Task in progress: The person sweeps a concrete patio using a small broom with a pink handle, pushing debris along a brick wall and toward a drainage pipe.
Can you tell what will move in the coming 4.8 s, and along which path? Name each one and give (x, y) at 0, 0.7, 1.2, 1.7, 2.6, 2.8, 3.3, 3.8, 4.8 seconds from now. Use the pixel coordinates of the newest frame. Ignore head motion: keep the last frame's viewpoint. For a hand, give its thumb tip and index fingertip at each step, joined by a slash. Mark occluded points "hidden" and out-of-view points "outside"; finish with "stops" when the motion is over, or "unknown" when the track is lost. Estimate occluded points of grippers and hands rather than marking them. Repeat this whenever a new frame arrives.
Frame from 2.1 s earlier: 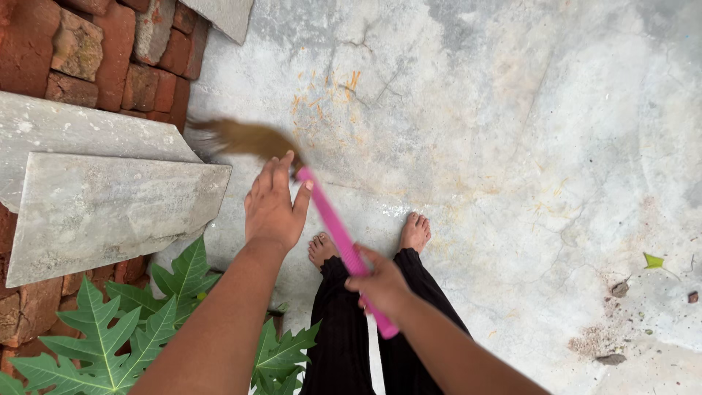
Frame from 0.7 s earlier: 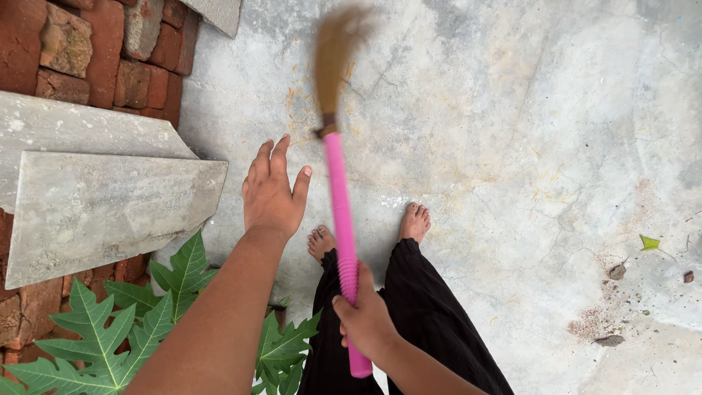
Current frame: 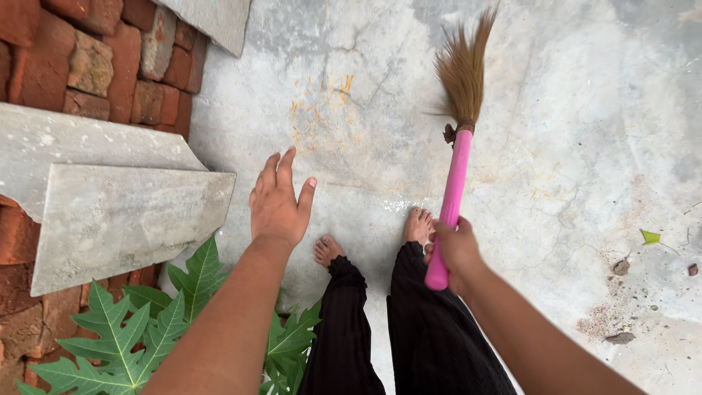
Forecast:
small grass broom with pink handle: (461, 151) (382, 193) (404, 246) (364, 297) (692, 251) outside (681, 130) (65, 243) outside
left hand: (312, 181)/(290, 151) (292, 203)/(272, 166) (274, 229)/(263, 179) (246, 238)/(240, 153) unknown
right hand: (434, 225)/(445, 219) (393, 289)/(408, 267) (385, 293)/(378, 303) (399, 339)/(394, 350) (559, 189)/(549, 207) (604, 160)/(586, 181) outside unknown

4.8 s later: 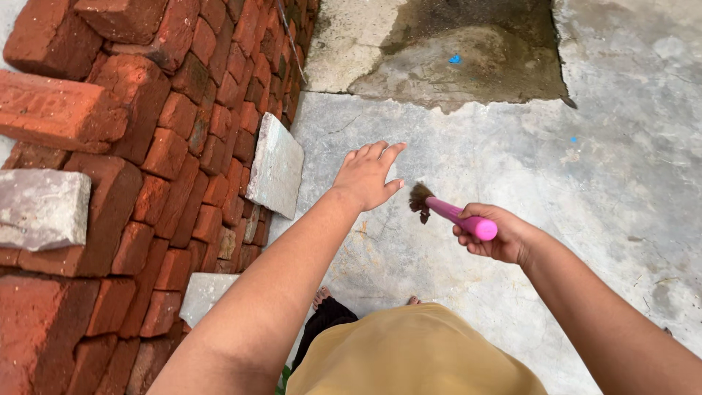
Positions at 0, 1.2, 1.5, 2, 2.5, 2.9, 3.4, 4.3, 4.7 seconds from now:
small grass broom with pink handle: (441, 207) (449, 212) (439, 216) (396, 210) (403, 216) (466, 198) (345, 221) (378, 172) (385, 176)
left hand: (401, 184)/(402, 144) (391, 186)/(390, 150) (385, 187)/(386, 151) (366, 171)/(369, 137) (369, 167)/(376, 134) (372, 165)/(379, 134) (371, 160)/(378, 128) (365, 156)/(373, 124) (350, 151)/(357, 120)
right hand: (460, 213)/(456, 222) (468, 206)/(461, 215) (454, 216)/(446, 224) (401, 230)/(399, 230) (433, 243)/(439, 232) (450, 225)/(454, 228) (384, 249)/(383, 240) (375, 205)/(375, 206) (409, 207)/(410, 206)

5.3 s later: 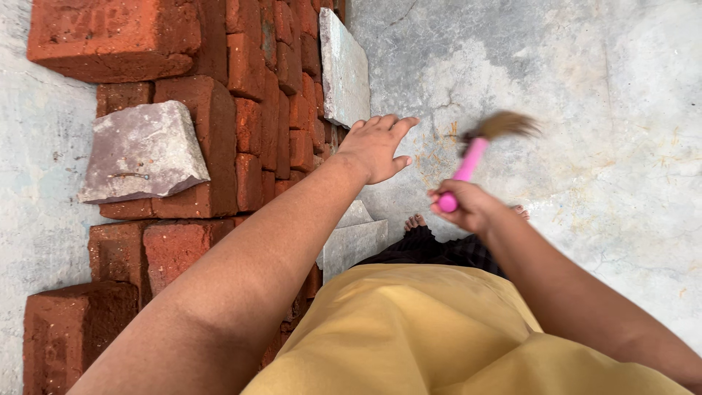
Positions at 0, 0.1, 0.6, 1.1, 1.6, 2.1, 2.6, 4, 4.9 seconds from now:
small grass broom with pink handle: (476, 151) (433, 149) (433, 166) (453, 126) (373, 160) (470, 135) (395, 139) (484, 154) (431, 120)
left hand: (407, 161)/(416, 119) (402, 161)/(410, 119) (390, 162)/(392, 125) (370, 139)/(372, 109) (385, 117)/(387, 90) (394, 108)/(397, 84) (400, 109)/(409, 85) (395, 115)/(402, 97) (405, 114)/(408, 100)
right hand: (436, 190)/(436, 191) (419, 194)/(420, 190) (474, 191)/(479, 187) (435, 163)/(435, 169) (399, 183)/(398, 183) (476, 159)/(474, 164) (389, 170)/(389, 175) (473, 184)/(468, 190) (446, 159)/(448, 160)

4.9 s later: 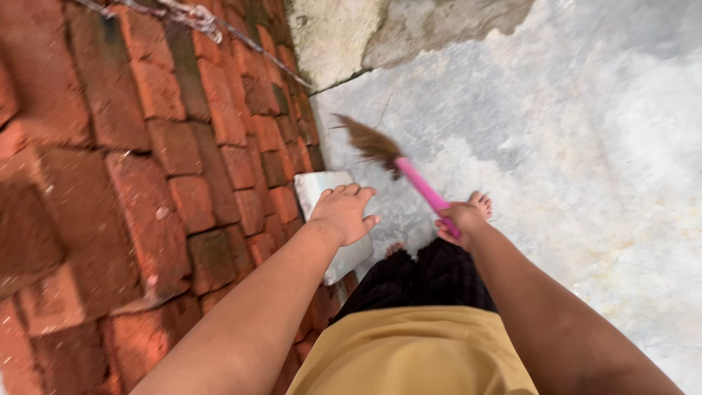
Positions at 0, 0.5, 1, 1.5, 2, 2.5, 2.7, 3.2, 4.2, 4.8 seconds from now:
small grass broom with pink handle: (407, 170) (582, 175) (398, 217) (551, 231) (470, 228) (491, 227) (565, 241) (439, 259) (441, 264) (427, 252)
left hand: (376, 219)/(372, 192) (402, 207)/(396, 182) (419, 222)/(416, 194) (414, 228)/(410, 202) (419, 238)/(417, 212) (436, 244)/(433, 213) (427, 247)/(422, 221) (401, 255)/(396, 227) (394, 268)/(390, 239) (384, 279)/(379, 248)
right hand: (442, 211)/(445, 207) (547, 199)/(545, 204) (426, 263)/(429, 258) (558, 280)/(553, 287) (462, 304)/(465, 310) (519, 284)/(519, 289) (559, 285)/(556, 293) (445, 320)/(441, 320) (454, 350)/(467, 328) (412, 332)/(432, 309)

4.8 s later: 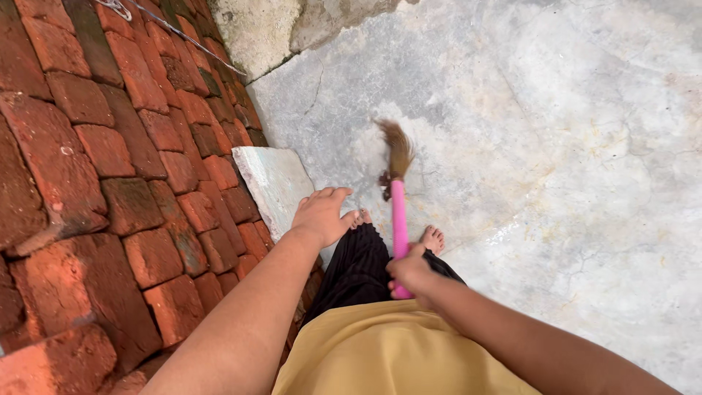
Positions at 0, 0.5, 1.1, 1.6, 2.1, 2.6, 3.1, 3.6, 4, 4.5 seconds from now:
small grass broom with pink handle: (397, 194) (398, 220) (361, 259) (386, 224) (389, 248) (353, 273) (449, 261) (499, 269) (435, 311) (589, 232)
left hand: (354, 214)/(348, 189) (350, 237)/(341, 212) (344, 256)/(337, 226) (309, 272)/(302, 244) (298, 285)/(291, 256) (322, 299)/(317, 268) (358, 324)/(348, 291) (417, 325)/(405, 290) (444, 333)/(429, 296) (459, 326)/(441, 290)
right hand: (390, 266)/(407, 246) (400, 270)/(407, 261) (387, 293)/(388, 288) (389, 287)/(398, 283) (407, 290)/(412, 291) (374, 333)/(381, 323) (485, 304)/(487, 309) (487, 340)/(488, 337) (494, 350)/(490, 344) (581, 272)/(580, 271)

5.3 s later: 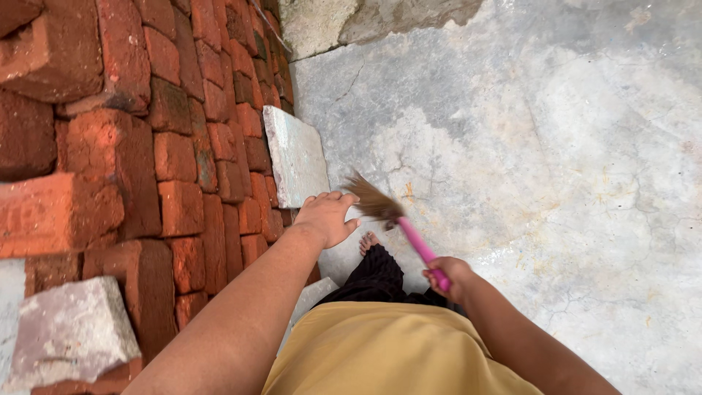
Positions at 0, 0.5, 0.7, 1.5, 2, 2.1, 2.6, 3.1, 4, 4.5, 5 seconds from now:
small grass broom with pink handle: (406, 227) (453, 181) (395, 160) (508, 145) (412, 152) (399, 162) (528, 153) (448, 138) (511, 138) (381, 157) (508, 154)
left hand: (357, 221)/(354, 197) (339, 193)/(337, 174) (336, 183)/(333, 166) (375, 171)/(366, 156) (400, 157)/(388, 141) (402, 159)/(391, 142) (421, 164)/(409, 149) (423, 149)/(413, 132) (367, 138)/(359, 123) (359, 130)/(351, 112) (370, 142)/(364, 127)
right hand: (432, 265)/(431, 268) (423, 210)/(426, 215) (376, 210)/(378, 215) (504, 172)/(503, 176) (420, 200)/(420, 202) (429, 197)/(430, 198) (534, 182)/(532, 189) (443, 189)/(442, 193) (484, 156)/(484, 163) (410, 178)/(407, 186) (513, 187)/(511, 194)

